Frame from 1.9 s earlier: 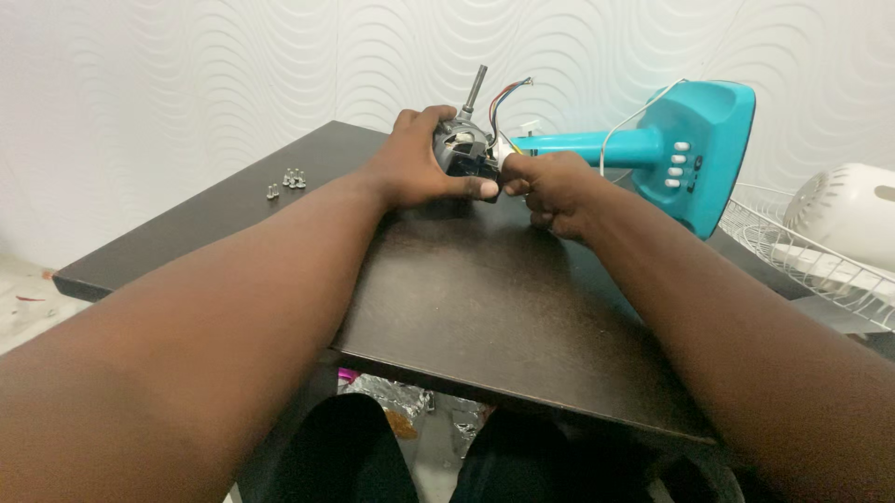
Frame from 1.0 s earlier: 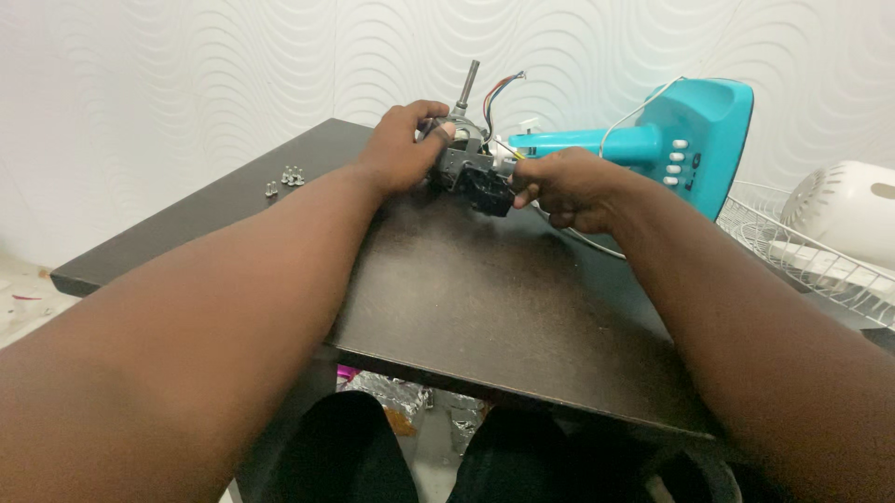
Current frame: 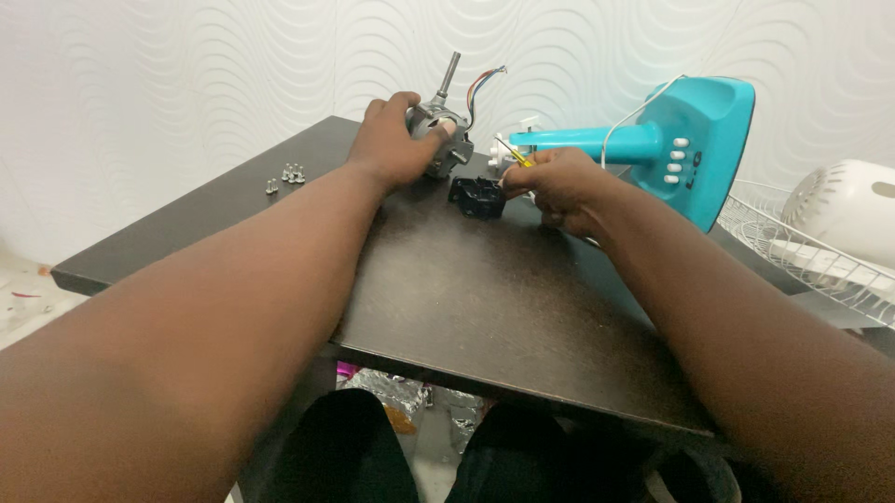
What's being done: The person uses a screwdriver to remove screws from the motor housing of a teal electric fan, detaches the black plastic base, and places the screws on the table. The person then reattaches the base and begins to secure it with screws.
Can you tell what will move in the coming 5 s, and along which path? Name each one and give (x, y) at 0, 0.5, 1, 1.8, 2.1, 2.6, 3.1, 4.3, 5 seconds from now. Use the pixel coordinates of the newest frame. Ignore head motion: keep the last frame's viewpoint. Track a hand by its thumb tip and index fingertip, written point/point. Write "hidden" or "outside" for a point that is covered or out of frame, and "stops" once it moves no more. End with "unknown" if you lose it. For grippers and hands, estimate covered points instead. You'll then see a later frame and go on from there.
yellow-handled screwdriver: (522, 159) (523, 157) (525, 156) (528, 155) (526, 156) (523, 138) (500, 153) (390, 175) (327, 195)
small silver screw: hidden hidden hidden hidden hidden (493, 163) (450, 164) (286, 196) (276, 188)
left hand: (449, 131)/(412, 95) (453, 137)/(421, 90) (489, 202)/(468, 179) (494, 206)/(474, 182) (495, 205)/(481, 183) (488, 171)/(480, 158) (442, 165)/(436, 158) (275, 200)/(274, 188) (282, 201)/(279, 187)
right hand: (503, 184)/(511, 182) (501, 175)/(510, 176) (502, 185)/(512, 170) (507, 180)/(512, 172) (508, 183)/(507, 177) (498, 162)/(506, 153) (474, 182)/(483, 169) (377, 196)/(364, 187) (317, 215)/(298, 194)

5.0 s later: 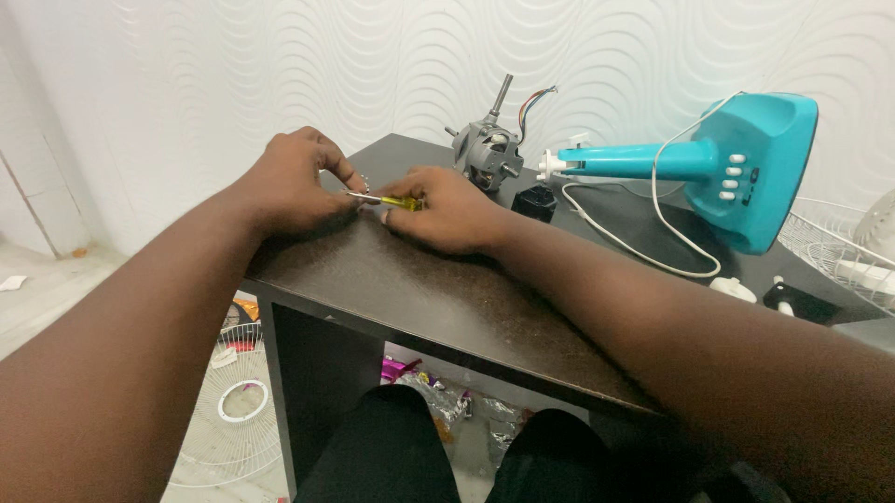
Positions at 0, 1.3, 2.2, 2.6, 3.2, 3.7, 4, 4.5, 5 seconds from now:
yellow-handled screwdriver: (394, 201) (390, 205) (386, 205) (384, 205) (384, 205) (382, 206) (412, 198) (568, 162) (563, 169)
left hand: (355, 206)/(352, 194) (329, 191)/(338, 169) (334, 193)/(342, 170) (337, 195)/(343, 172) (333, 193)/(339, 174) (334, 192)/(339, 174) (329, 191)/(329, 169) (401, 158)/(404, 129) (503, 170)/(459, 118)
right hand: (385, 219)/(368, 200) (383, 222)/(362, 200) (380, 223)/(358, 198) (377, 223)/(361, 199) (374, 222)/(359, 198) (373, 225)/(357, 199) (400, 226)/(387, 210) (544, 174)/(556, 173) (541, 173)/(553, 178)

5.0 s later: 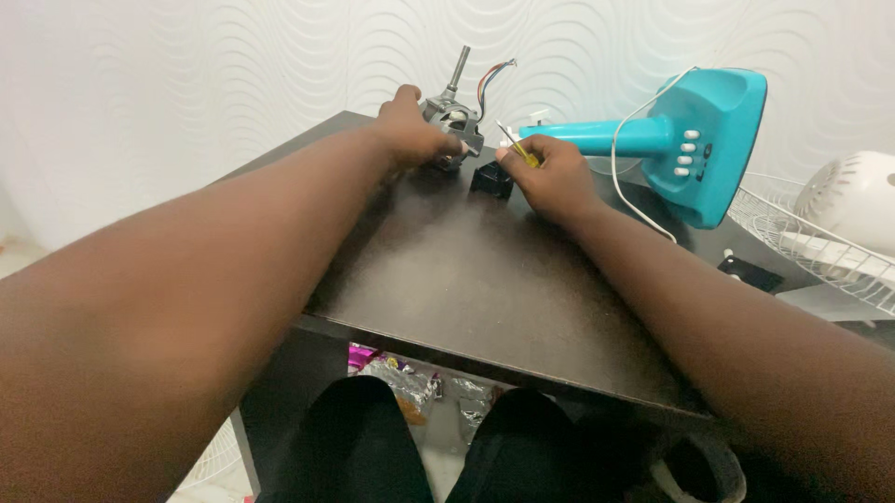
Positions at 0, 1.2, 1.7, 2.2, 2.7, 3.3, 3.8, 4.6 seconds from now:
left hand: (461, 152)/(414, 98) (465, 153)/(425, 101) (465, 144)/(417, 89) (465, 140)/(413, 91) (451, 114)/(408, 104) (459, 141)/(418, 110) (446, 150)/(422, 137) (457, 157)/(410, 113)
right hand: (499, 155)/(511, 160) (503, 157)/(512, 161) (505, 156)/(516, 161) (499, 170)/(511, 162) (501, 169)/(506, 161) (500, 169)/(503, 162) (496, 166)/(500, 162) (486, 169)/(496, 170)

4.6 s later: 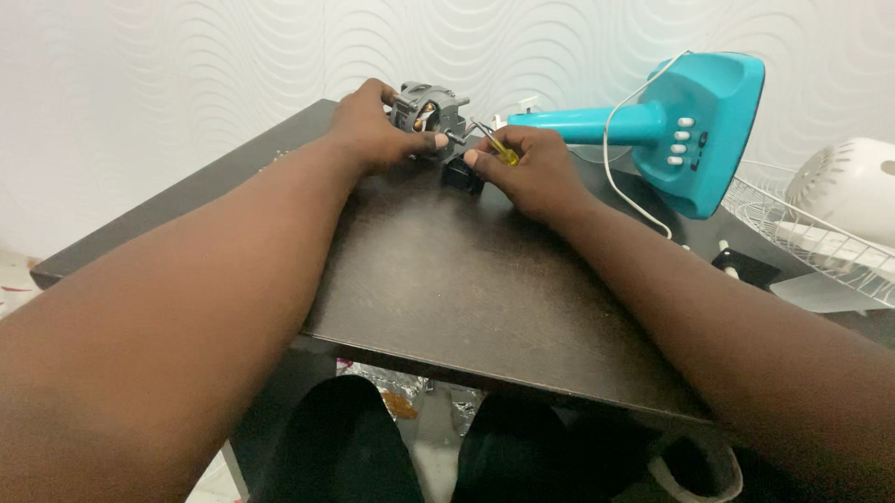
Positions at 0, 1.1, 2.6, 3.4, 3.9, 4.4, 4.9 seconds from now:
black plastic gearbox housing: (461, 175) (460, 174) (531, 174) (669, 219) (716, 223) (729, 236) (719, 236)
yellow-handled screwdriver: (501, 147) (502, 138) (517, 197) (517, 197) (517, 197) (517, 197) hidden
left hand: (440, 148)/(389, 102) (441, 138)/(395, 93) (518, 156)/(509, 159) (654, 190)/(648, 200) (685, 201)/(682, 191) (689, 227)/(692, 208) (620, 186)/(625, 169)
right hand: (470, 160)/(481, 161) (478, 145)/(487, 157) (550, 199)/(553, 183) (687, 236)/(709, 219) (734, 252)/(760, 229) (761, 261)/(773, 231) (711, 247)/(727, 215)

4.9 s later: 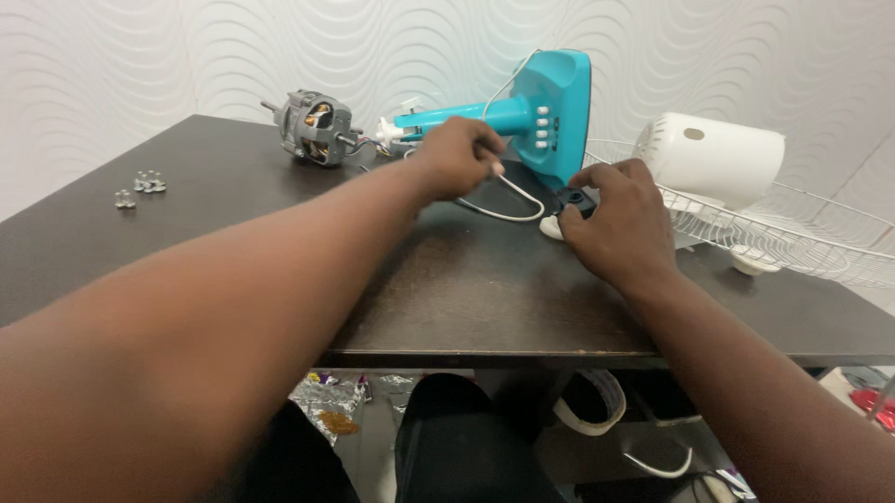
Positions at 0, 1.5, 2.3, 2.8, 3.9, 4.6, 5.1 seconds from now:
grey metal fan motor: (316, 127) (313, 123) (306, 126) (290, 120) hidden (266, 116) (266, 116)
black plastic gearbox housing: (576, 203) (557, 200) stops
yellow-handled screwdriver: hidden (370, 177) (370, 178) (371, 177) (391, 165) (390, 169) (387, 174)
left hand: (498, 169)/(501, 154) (346, 128)/(283, 96) (334, 127)/(270, 104) (315, 119)/(262, 96) (315, 98)/(281, 46) (363, 139)/(355, 125) (350, 120)/(347, 107)
right hand: (570, 212)/(579, 184) (377, 191)/(393, 187) (377, 193)/(392, 187) (377, 190)/(393, 187) (403, 173)/(411, 172) (403, 179)/(406, 177) (397, 180)/(408, 180)

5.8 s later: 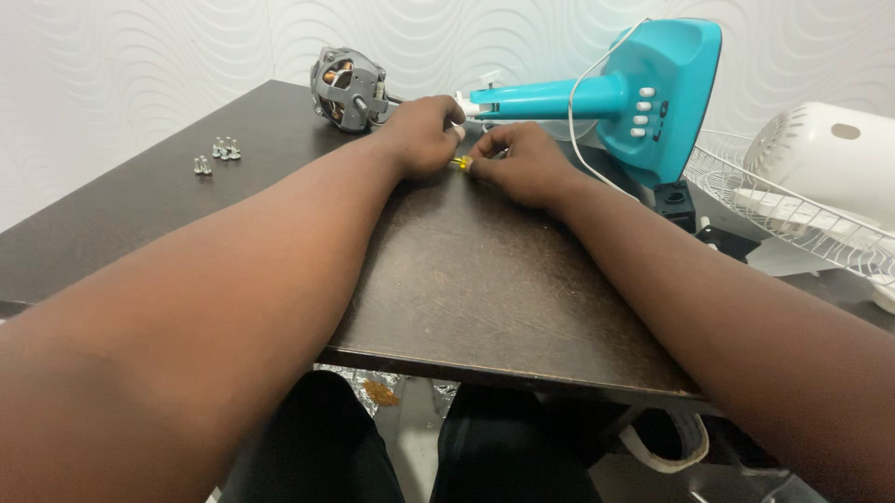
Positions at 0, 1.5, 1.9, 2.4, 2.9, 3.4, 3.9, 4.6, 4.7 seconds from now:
yellow-handled screwdriver: (463, 163) (479, 170) (496, 171) (480, 81) (479, 88) (464, 74) (387, 63) (347, 52) (353, 52)
teal fan base and stand: (652, 99) (613, 80) (600, 77) (544, 72) (529, 72) (526, 85) (496, 89) (470, 83) (476, 85)
left hand: (458, 136)/(455, 121) (449, 117)/(440, 103) (498, 180)/(480, 167) (503, 88)/(477, 93) (527, 103)/(497, 102) (502, 119)/(484, 101) (418, 108)/(412, 109) (370, 92)/(372, 77) (374, 102)/(378, 75)
right hand: (470, 167)/(474, 166) (589, 103)/(679, 50) (586, 104)/(652, 60) (523, 103)/(558, 67) (527, 103)/(534, 78) (536, 89)/(536, 88) (572, 73)/(575, 87) (561, 81)/(603, 69) (560, 70)/(597, 62)

